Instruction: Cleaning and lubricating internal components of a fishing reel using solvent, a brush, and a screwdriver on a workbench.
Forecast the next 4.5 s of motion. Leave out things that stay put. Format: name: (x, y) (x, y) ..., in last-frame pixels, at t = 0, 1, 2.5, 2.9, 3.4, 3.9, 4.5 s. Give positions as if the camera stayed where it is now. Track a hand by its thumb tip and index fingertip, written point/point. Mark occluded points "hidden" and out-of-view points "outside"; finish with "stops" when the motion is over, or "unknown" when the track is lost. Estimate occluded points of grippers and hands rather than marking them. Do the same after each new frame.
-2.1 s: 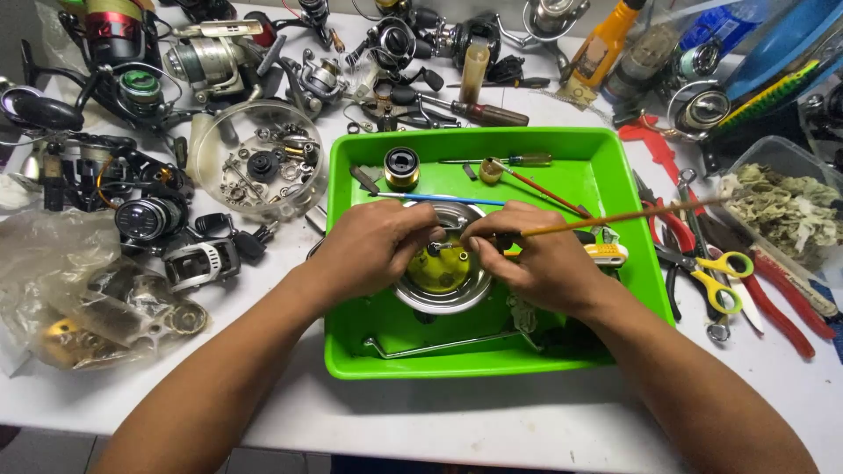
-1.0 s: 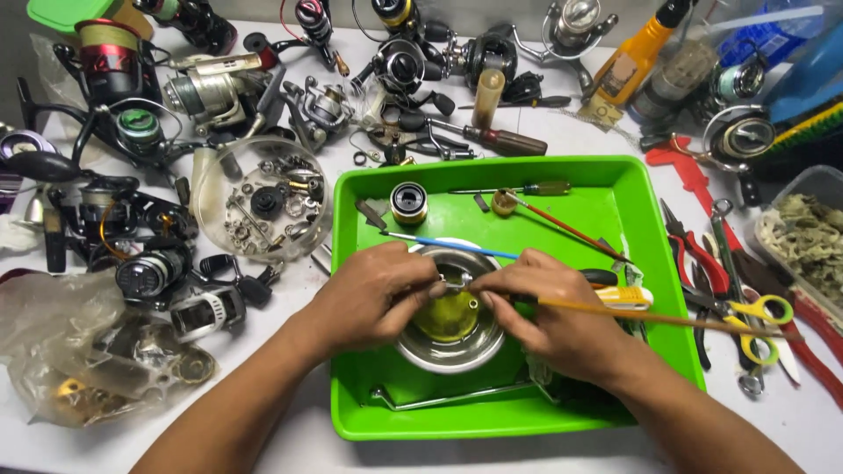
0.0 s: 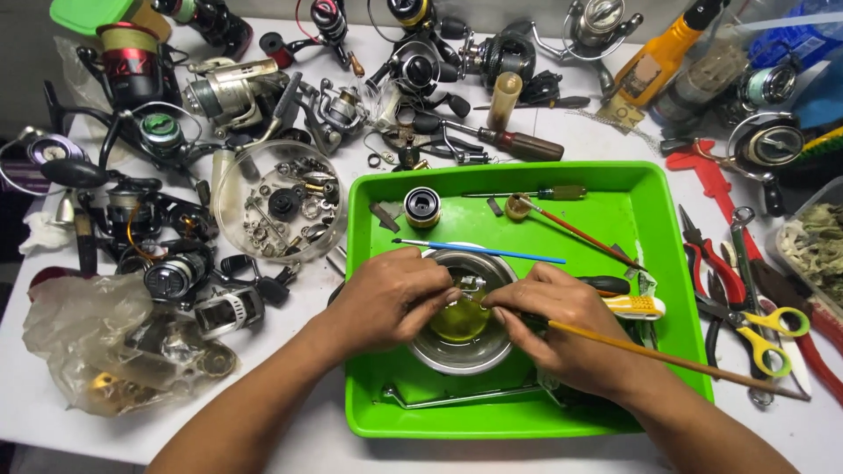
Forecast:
long wooden paintbrush: (643, 352) (641, 359) (648, 353) (642, 360) (620, 370) (621, 378) (647, 365)

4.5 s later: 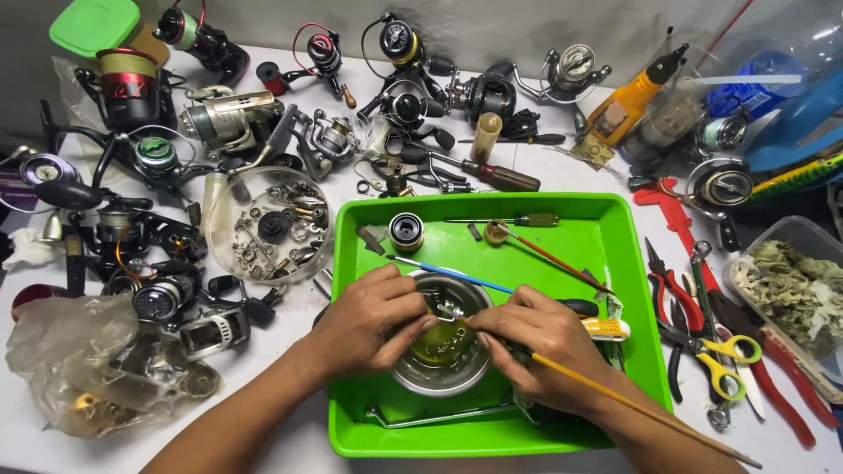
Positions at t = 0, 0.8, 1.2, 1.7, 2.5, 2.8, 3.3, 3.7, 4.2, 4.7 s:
long wooden paintbrush: (609, 392) (664, 378) (661, 392) (661, 388) outside outside (633, 238) (614, 230) stops
curved silver bail wire: (439, 309) (420, 307) (412, 305) (415, 304) (408, 322) (418, 336) (407, 318) (400, 317) (408, 314) (404, 337)
small black bail arm: hidden (447, 315) (440, 314) (445, 316) (434, 329) (437, 335) (443, 322) (436, 320) (443, 320) (451, 339)
crumpled white tissue: (522, 396) (522, 396) (522, 396) (522, 396) (522, 396) (522, 396) (522, 396) (522, 396) (522, 396) (538, 379)
left hand: (435, 321)/(414, 325) (414, 331)/(375, 334) (403, 317)/(369, 333) (418, 343)/(372, 341) (427, 401)/(386, 375) (434, 401)/(398, 377) (424, 393)/(385, 375) (423, 391)/(379, 374) (427, 387)/(381, 369) (380, 341)/(365, 370)
right hand: (480, 337)/(467, 326) (518, 336)/(500, 335) (521, 341)/(501, 335) (515, 349)/(502, 356) (586, 386)/(549, 370) (571, 370)/(548, 365) (612, 263)/(650, 264) (619, 264)/(657, 259) (557, 371)/(538, 329) (541, 374)/(542, 362)

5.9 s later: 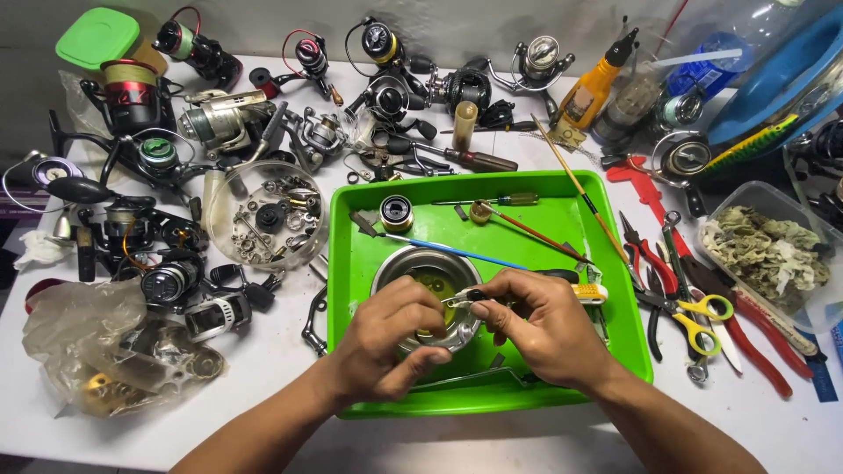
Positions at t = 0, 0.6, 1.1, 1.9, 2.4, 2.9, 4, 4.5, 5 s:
curved silver bail wire: (448, 303) (436, 305) (432, 317) (406, 296) (405, 310) (412, 284) (429, 291) (467, 397) (425, 280)
small black bail arm: (476, 296) (466, 309) (463, 305) (474, 310) (470, 312) (466, 327) (458, 332) stops
crumpled white tissue: hidden hidden hidden (465, 319) (508, 322) (462, 321) hidden (473, 355) hidden
left hand: (446, 356)/(442, 334) (411, 329)/(411, 354) (391, 276)/(400, 323) (388, 321)/(393, 355) (385, 339)/(394, 368) (392, 304)/(403, 345) (408, 313)/(412, 351) (452, 407)/(421, 385) (405, 299)/(410, 340)
right hand: (471, 309)/(470, 306) (466, 324)/(463, 327) (463, 321)/(456, 318) (482, 323)/(469, 305) (478, 323)/(477, 307) (468, 342)/(469, 328) (458, 343)/(459, 332) (464, 333)/(474, 351) (457, 345)/(460, 332)

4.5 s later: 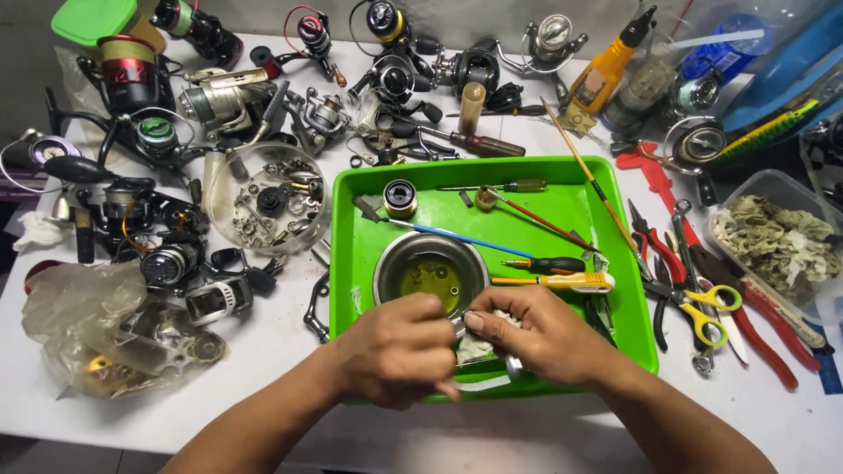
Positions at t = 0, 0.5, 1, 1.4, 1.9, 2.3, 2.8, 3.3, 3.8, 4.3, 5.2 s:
curved silver bail wire: (472, 386) (430, 267) (433, 274) (440, 289) (449, 303) (450, 306) (466, 378) (442, 282) (466, 385) (432, 261) (421, 257)
crumpled white tissue: (477, 344) hidden hidden hidden (463, 357) (461, 351) (477, 355) (478, 357) (478, 359) (475, 355) (469, 346)
left hand: (457, 395)/(425, 372) (410, 285)/(413, 327) (413, 288)/(422, 336) (418, 307)/(414, 345) (426, 318)/(421, 351) (423, 324)/(428, 346) (450, 391)/(425, 372) (420, 300)/(421, 343) (452, 395)/(425, 373) (411, 271)/(404, 323) (397, 275)/(397, 324)
right hand: (468, 321)/(478, 340) (462, 333)/(464, 320) (460, 336)/(462, 324) (460, 337)/(459, 321) (459, 337)/(459, 343) (461, 334)/(456, 334) (466, 333)/(478, 347) (460, 341)/(463, 327) (462, 335)/(478, 353) (457, 341)/(459, 324) (465, 330)/(463, 316)

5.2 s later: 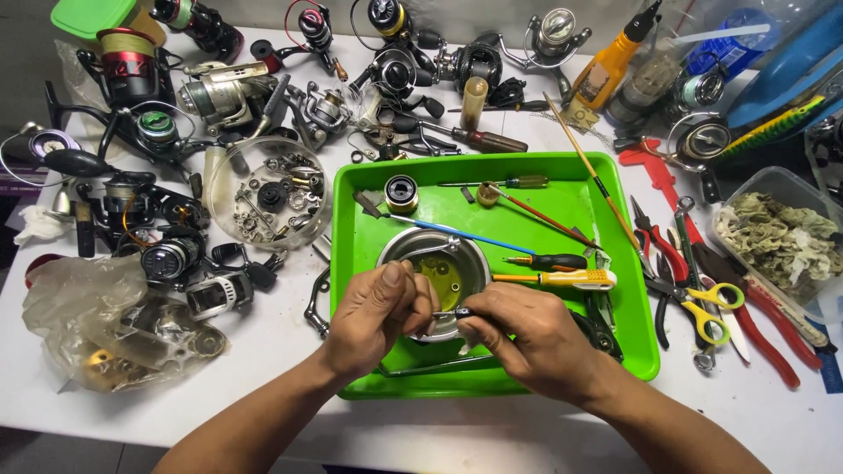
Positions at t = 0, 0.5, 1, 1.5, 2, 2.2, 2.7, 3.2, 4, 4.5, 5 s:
curved silver bail wire: (421, 253) (436, 275) (445, 290) (438, 279) (406, 299) (417, 301) (410, 292) (411, 291) (428, 313) (445, 329) (457, 325)
small black bail arm: (462, 312) (457, 319) (458, 322) (454, 323) (498, 285) (489, 291) (494, 325) (462, 317) (472, 319) (467, 328) hidden
crumpled white tissue: (469, 342) (465, 351) (471, 359) (488, 340) (505, 321) (504, 328) (520, 361) hidden hidden hidden hidden
left hand: (397, 271)/(397, 320) (414, 296)/(425, 337) (421, 308)/(426, 344) (416, 293)/(429, 334) (373, 264)/(381, 317) (374, 254)/(382, 306) (397, 294)/(394, 324) (378, 295)/(389, 329) (399, 326)/(405, 348) (416, 347)/(430, 362) (427, 354)/(436, 368)
right hand: (465, 327)/(463, 313) (460, 333)/(460, 326) (456, 335)/(460, 345) (455, 337)/(458, 330) (502, 290)/(486, 299) (494, 292)/(478, 303) (491, 323)/(477, 342) (463, 323)/(451, 314) (475, 332)/(468, 317) (471, 338)/(473, 326) (468, 344)/(461, 334)

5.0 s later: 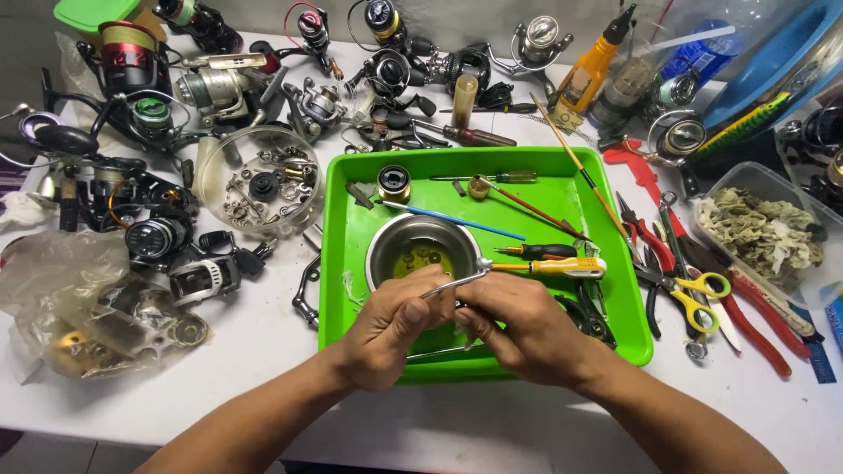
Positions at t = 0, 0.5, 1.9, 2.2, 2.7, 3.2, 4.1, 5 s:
curved silver bail wire: (450, 284) (455, 295) (484, 330) (458, 263) (407, 239) (422, 266) (457, 347) (465, 405)
small black bail arm: hidden hidden hidden (456, 290) (521, 242) (495, 305) hidden hidden
crumpled white tissue: hidden hidden (487, 329) (502, 310) (527, 276) hidden hidden (509, 323)
left hand: (421, 306)/(429, 334) (445, 266)/(434, 304) (513, 337)/(460, 348) (449, 241)/(428, 280) (393, 218)/(375, 254) (404, 266)/(399, 288) (452, 349)/(424, 353) (479, 414)/(432, 418)
right hand: (461, 317)/(454, 310) (458, 312)/(458, 311) (468, 294)/(474, 323) (457, 294)/(449, 288) (524, 254)/(519, 243) (495, 316)/(511, 314) (454, 325)/(470, 336) (506, 340)/(502, 317)

